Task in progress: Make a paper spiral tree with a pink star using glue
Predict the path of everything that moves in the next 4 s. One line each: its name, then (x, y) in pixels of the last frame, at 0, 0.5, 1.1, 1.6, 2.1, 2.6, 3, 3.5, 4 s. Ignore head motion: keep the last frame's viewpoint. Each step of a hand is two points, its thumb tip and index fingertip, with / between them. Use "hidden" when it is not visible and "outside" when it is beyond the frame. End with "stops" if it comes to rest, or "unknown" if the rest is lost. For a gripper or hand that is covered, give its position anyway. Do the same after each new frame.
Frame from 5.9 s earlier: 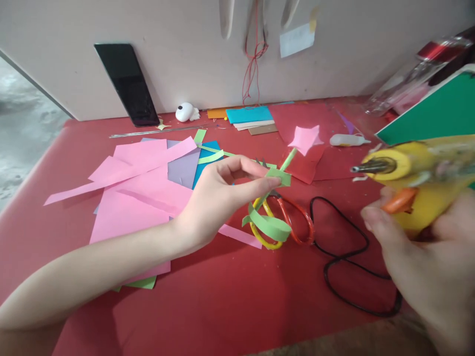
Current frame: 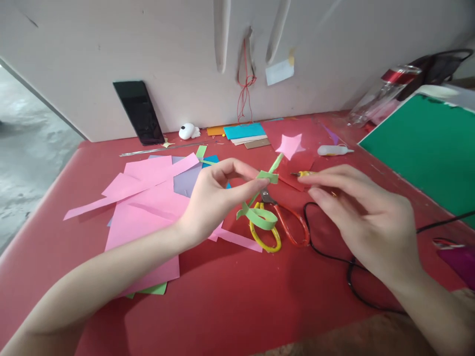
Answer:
green paper spiral tree with pink star: (268, 178) (279, 188) (282, 190) (289, 189) (294, 185) (293, 189) (293, 191) (296, 192) (297, 190)
left hand: (272, 179)/(258, 186) (282, 190)/(269, 195) (287, 196)/(271, 195) (289, 195)/(273, 191) (289, 200)/(280, 193) (284, 199)/(288, 201) (286, 205)/(295, 203) (287, 207)/(299, 207) (286, 206)/(297, 207)
right hand: (310, 184)/(297, 184) (282, 189)/(287, 190) (283, 190)/(287, 200) (290, 188)/(292, 200) (302, 183)/(299, 193) (288, 189)/(295, 195) (286, 192)/(295, 194) (291, 191)/(303, 203) (291, 189)/(302, 202)

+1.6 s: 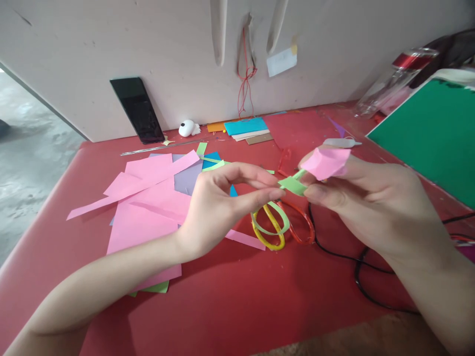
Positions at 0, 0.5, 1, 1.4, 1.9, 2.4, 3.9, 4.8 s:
green paper spiral tree with pink star: (292, 185) (297, 181) (297, 184) (297, 187) (300, 187) (301, 185) (274, 160) (284, 175)
left hand: (292, 191)/(276, 187) (293, 197)/(282, 189) (287, 195)/(291, 197) (289, 201)/(299, 199) (291, 204)/(303, 204) (289, 203)/(301, 204) (269, 172)/(263, 165) (280, 184)/(271, 174)
right hand: (293, 184)/(296, 196) (306, 178)/(303, 189) (292, 185)/(300, 191) (289, 188)/(299, 190) (295, 187)/(308, 199) (294, 185)/(307, 198) (313, 163)/(321, 163) (333, 146)/(347, 140)

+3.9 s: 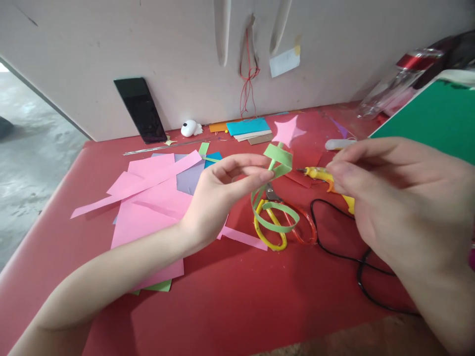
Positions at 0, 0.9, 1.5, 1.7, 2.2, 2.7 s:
green paper spiral tree with pink star: (278, 161) (288, 175) (299, 194) (300, 195) (306, 206) (314, 219)
left hand: (272, 173)/(266, 165) (283, 185)/(274, 175) (293, 198)/(288, 187) (294, 197)/(289, 187) (299, 211)/(299, 197) (302, 221)/(305, 204)
right hand: (317, 164)/(325, 165) (337, 148)/(351, 141) (353, 134)/(376, 138) (350, 123)/(374, 124) (323, 190)/(313, 196) (317, 204)/(309, 216)

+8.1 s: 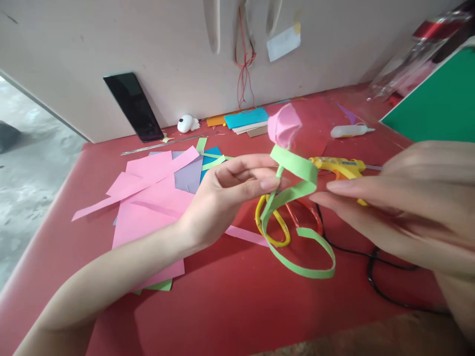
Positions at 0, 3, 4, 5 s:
green paper spiral tree with pink star: (291, 171) (314, 210) (293, 180) (232, 178)
left hand: (285, 177)/(280, 166) (298, 211)/(304, 201) (285, 183)/(279, 171) (230, 178)/(223, 173)

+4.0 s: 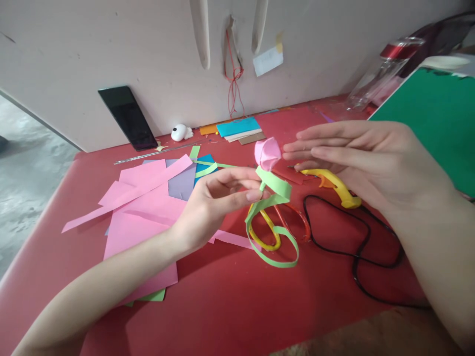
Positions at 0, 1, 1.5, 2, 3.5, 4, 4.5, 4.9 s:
green paper spiral tree with pink star: (272, 187) (220, 186) (209, 178) (210, 178) (213, 182) (210, 172) (211, 176) (213, 180)
left hand: (266, 190)/(261, 179) (218, 186)/(212, 181) (207, 182)/(202, 173) (207, 185)/(201, 173) (210, 186)/(205, 177) (207, 179)/(201, 176) (208, 187)/(202, 179) (214, 190)/(208, 185)
right hand: (306, 151)/(300, 141) (262, 146)/(267, 140) (243, 136)/(248, 133) (240, 145)/(241, 146) (245, 154)/(246, 144) (249, 135)/(241, 133) (212, 181)/(212, 179) (212, 182)/(213, 184)

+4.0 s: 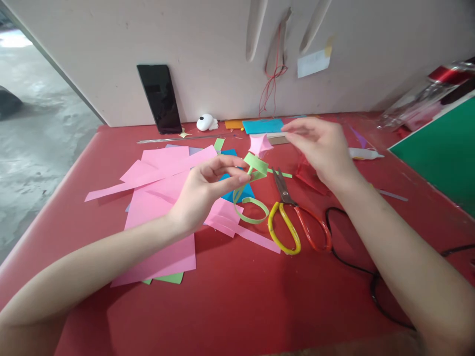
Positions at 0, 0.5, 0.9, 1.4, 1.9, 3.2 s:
green paper spiral tree with pink star: (255, 166) (263, 171) (265, 175) (265, 176) (261, 176) (258, 180)
left hand: (251, 173)/(245, 169) (259, 182)/(250, 173) (263, 186)/(255, 180) (267, 191)/(263, 190) (260, 183)/(256, 192) (262, 186)/(258, 195)
right hand: (287, 135)/(279, 132) (262, 176)/(263, 174) (263, 177)/(266, 179) (264, 177)/(267, 180) (260, 179)/(258, 178) (260, 181)/(259, 185)

